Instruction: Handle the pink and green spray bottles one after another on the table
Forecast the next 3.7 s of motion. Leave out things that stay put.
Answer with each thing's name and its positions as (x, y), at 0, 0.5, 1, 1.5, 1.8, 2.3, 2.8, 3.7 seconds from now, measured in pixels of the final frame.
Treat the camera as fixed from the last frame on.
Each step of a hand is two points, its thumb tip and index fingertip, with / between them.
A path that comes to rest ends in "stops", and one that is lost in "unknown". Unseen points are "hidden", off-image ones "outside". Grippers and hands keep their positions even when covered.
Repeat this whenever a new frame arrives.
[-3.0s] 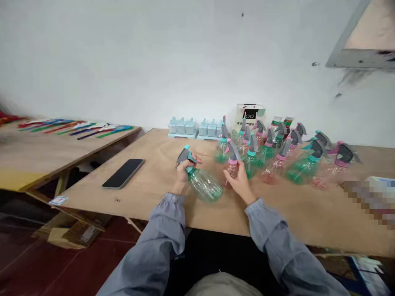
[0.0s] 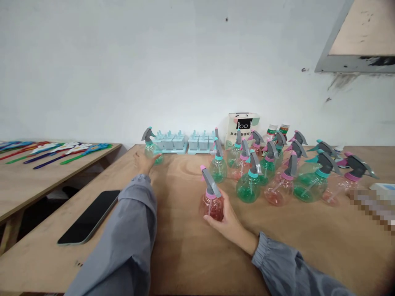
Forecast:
pink spray bottle: (212, 204) (211, 203) (193, 213) (185, 219) (188, 222) (187, 229) (185, 223) (163, 206)
green spray bottle: (218, 166) (218, 166) (219, 166) (218, 175) (223, 188) stops
left hand: (158, 153)/(142, 149) (184, 181)/(177, 171) (203, 192)/(199, 174) (177, 182)/(189, 176) (181, 190)/(182, 181) (178, 184)/(180, 189) (174, 179)/(178, 184) (161, 174)/(163, 173)
right hand: (205, 216)/(215, 187) (201, 218)/(217, 188) (213, 177)/(229, 163) (209, 180)/(223, 166) (213, 194)/(227, 176) stops

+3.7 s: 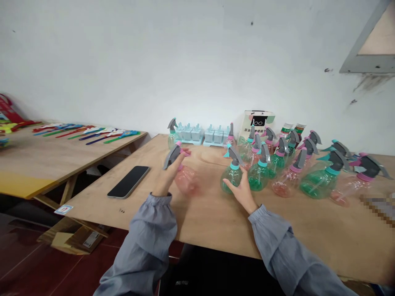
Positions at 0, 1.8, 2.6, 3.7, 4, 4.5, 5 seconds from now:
pink spray bottle: (185, 177) (165, 147) stops
green spray bottle: (233, 176) (225, 181) (199, 184) (206, 191) (209, 197) (206, 199) (208, 196)
pink spray bottle: (230, 141) (230, 141) (230, 147) (236, 176) stops
left hand: (186, 152)/(186, 152) (184, 153)/(184, 155) (193, 153)/(197, 154) (197, 167)/(198, 166) (203, 171)/(205, 168) (204, 171)/(209, 168) (204, 170)/(208, 165)
right hand: (225, 178)/(237, 165) (220, 185)/(230, 170) (219, 154)/(228, 148) (230, 182)/(241, 169) stops

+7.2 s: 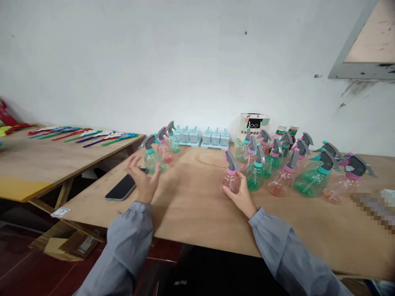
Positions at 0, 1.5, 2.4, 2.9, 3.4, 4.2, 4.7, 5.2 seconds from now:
pink spray bottle: (231, 179) (205, 203) (206, 194) (192, 191) (134, 186) (142, 175) stops
green spray bottle: (255, 175) (255, 175) (255, 175) (254, 175) (254, 175) (253, 175) (249, 177) (240, 182)
black smartphone: (125, 185) (125, 185) (125, 185) (125, 185) (125, 185) hidden hidden (120, 178)
left hand: (162, 163)/(143, 154) (204, 176)/(206, 173) (201, 172)/(202, 167) (192, 171)/(195, 157) (138, 161)/(131, 160) (145, 155)/(139, 151) unknown
right hand: (224, 187)/(235, 172) (249, 172)/(264, 165) (248, 173)/(264, 165) (248, 173)/(263, 165) (247, 173)/(261, 166) (246, 174)/(260, 166) (244, 174)/(257, 166) (233, 180)/(246, 169)

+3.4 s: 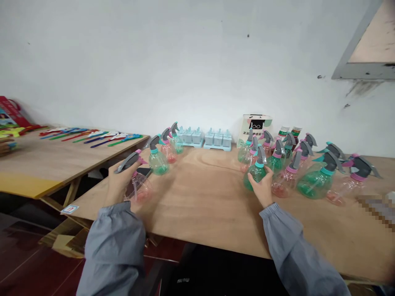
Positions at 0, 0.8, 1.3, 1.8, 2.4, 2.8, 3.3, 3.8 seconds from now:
pink spray bottle: (139, 184) (146, 174) stops
green spray bottle: (256, 175) (255, 175) (251, 177) (242, 182) (222, 193) (212, 193) (208, 198) (210, 194)
pink spray bottle: (251, 157) (251, 157) (251, 157) (251, 157) (251, 157) (252, 158) (243, 174) (243, 176)
black smartphone: (131, 183) hidden hidden (126, 178) stops
left hand: (142, 161)/(136, 159) (150, 155)/(143, 152) unknown
right hand: (249, 173)/(263, 166) (248, 174)/(262, 166) (246, 174)/(259, 166) (235, 180)/(248, 169) (215, 199)/(224, 180) (244, 157)/(259, 151) (235, 177)/(246, 164) (235, 178)/(246, 166)

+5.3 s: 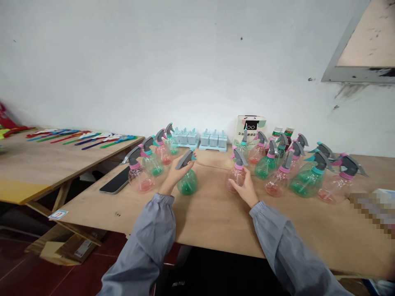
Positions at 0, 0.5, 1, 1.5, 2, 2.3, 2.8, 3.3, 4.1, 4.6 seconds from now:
green spray bottle: (187, 179) (185, 172) (186, 156) (186, 143) stops
pink spray bottle: (236, 177) (237, 178) (234, 177) (232, 177) (222, 182) (211, 184) (206, 186) (204, 192) (205, 192) hidden
green spray bottle: (242, 149) (242, 149) (242, 149) (242, 149) (242, 149) (242, 152) (235, 156) (235, 176) stops
left hand: (197, 162)/(195, 155) (193, 178)/(181, 166) unknown
right hand: (230, 179)/(241, 166) (229, 179)/(240, 166) (226, 184)/(235, 170) (223, 187)/(232, 172) (213, 194)/(221, 174) (236, 155)/(245, 149) (230, 158)/(242, 152) (231, 184)/(240, 169) stops

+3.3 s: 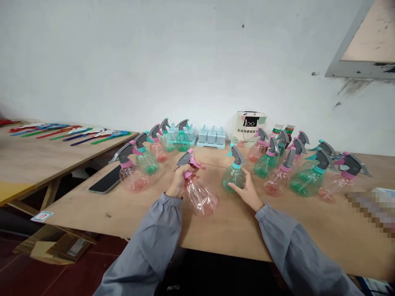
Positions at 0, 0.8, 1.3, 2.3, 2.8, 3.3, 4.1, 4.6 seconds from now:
pink spray bottle: (200, 194) (201, 193) hidden hidden (176, 153) (177, 148) stops
green spray bottle: (234, 176) (234, 177) (233, 177) (233, 177) (232, 179) (228, 181) (206, 187) (207, 191)
pink spray bottle: (277, 180) (277, 180) (277, 180) (277, 180) (277, 180) (277, 180) (273, 179) (238, 179)
right hand: (229, 183)/(239, 168) (229, 183)/(239, 168) (229, 183)/(238, 168) (228, 184)/(237, 168) (227, 185)/(235, 169) (223, 189)/(232, 170) (265, 171)/(276, 166) (236, 175)/(237, 170)

